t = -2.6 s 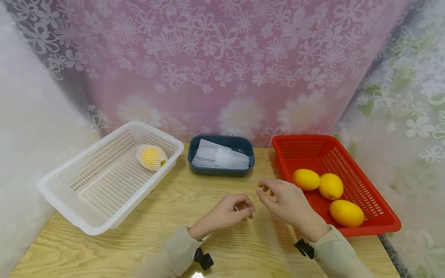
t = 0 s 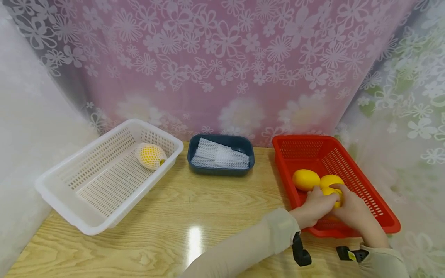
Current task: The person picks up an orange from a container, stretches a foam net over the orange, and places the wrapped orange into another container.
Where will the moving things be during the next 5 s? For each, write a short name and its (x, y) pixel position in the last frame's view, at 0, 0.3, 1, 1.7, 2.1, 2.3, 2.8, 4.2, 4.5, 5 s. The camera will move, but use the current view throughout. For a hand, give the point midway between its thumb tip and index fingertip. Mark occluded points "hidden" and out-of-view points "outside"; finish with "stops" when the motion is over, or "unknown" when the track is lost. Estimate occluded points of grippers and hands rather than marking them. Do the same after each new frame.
yellow-orange citrus fruit: (333, 197) (333, 190) (303, 182) (242, 191) (226, 201) (225, 203) (222, 200) (221, 205) stops
right hand: (331, 197) (334, 191) (305, 181) (245, 190) (229, 201) (227, 201) (228, 197) (229, 200) (235, 199) (240, 173)

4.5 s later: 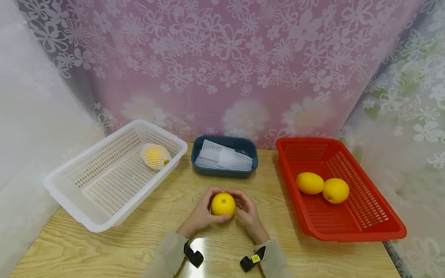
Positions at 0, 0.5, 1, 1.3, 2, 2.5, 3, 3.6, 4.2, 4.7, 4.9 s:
white foam net sleeve: (235, 160) (235, 160) (235, 160) (232, 159) (233, 158) (237, 153) (233, 140) (236, 141) (230, 180) (224, 190) (217, 196)
right hand: (237, 200) (243, 174) (240, 154) (240, 156) (243, 154) (246, 148) (246, 141) (249, 148) (243, 185) (238, 195) (234, 201)

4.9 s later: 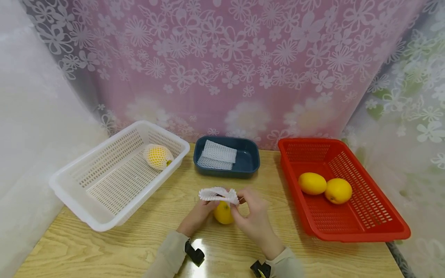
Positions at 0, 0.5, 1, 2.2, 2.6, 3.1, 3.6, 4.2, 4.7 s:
white foam net sleeve: (219, 195) (218, 212) (219, 218) (234, 216) (234, 215) (226, 203) stops
left hand: (231, 195) (226, 192) (227, 193) (228, 196) (232, 205) (220, 185) (225, 190) (224, 189) (221, 190)
right hand: (236, 200) (230, 206) (231, 194) (247, 189) (245, 186) (240, 191) (245, 185) (249, 191) (244, 193)

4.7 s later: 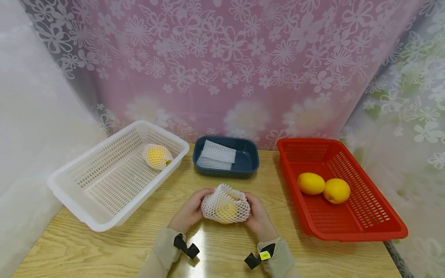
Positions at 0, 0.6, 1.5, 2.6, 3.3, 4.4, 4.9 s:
yellow-orange citrus fruit: (226, 211) (226, 210) (226, 210) (225, 210) (221, 204) (220, 200) (220, 200)
left hand: (221, 190) (221, 196) (216, 195) (233, 209) (228, 202) (228, 199) (227, 198)
right hand: (244, 193) (239, 195) (242, 200) (243, 202) (235, 198) stops

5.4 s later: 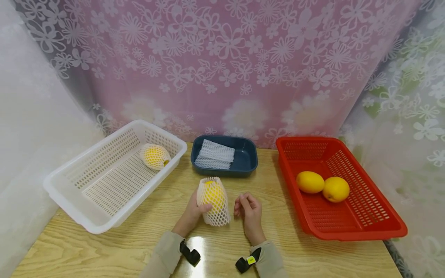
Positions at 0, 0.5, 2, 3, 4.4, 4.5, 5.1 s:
yellow-orange citrus fruit: (213, 199) (217, 203) (223, 199) (223, 194) (220, 200) (220, 200) (200, 202)
white foam net sleeve: (213, 202) (216, 206) (222, 201) (223, 195) (220, 200) (220, 200) (200, 203)
left hand: (219, 195) (221, 192) (222, 191) (224, 193) (222, 195) (221, 195) (200, 198)
right hand: (242, 198) (233, 197) (235, 194) (238, 193) (231, 192) (229, 194) (212, 194)

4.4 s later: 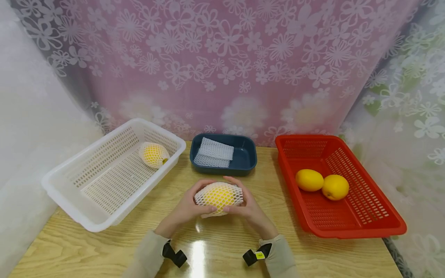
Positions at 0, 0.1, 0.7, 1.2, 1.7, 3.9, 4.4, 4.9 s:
yellow-orange citrus fruit: (219, 198) (219, 199) (199, 202) (179, 187) (148, 160) (132, 170) (137, 175) (137, 175)
white foam net sleeve: (219, 198) (219, 199) (199, 203) (179, 188) (148, 160) (132, 170) (137, 176) (137, 176)
left hand: (221, 193) (220, 194) (199, 196) (178, 181) (146, 153) (139, 161) (135, 152) (181, 149)
right hand: (230, 191) (228, 193) (210, 193) (190, 178) (163, 150) unknown

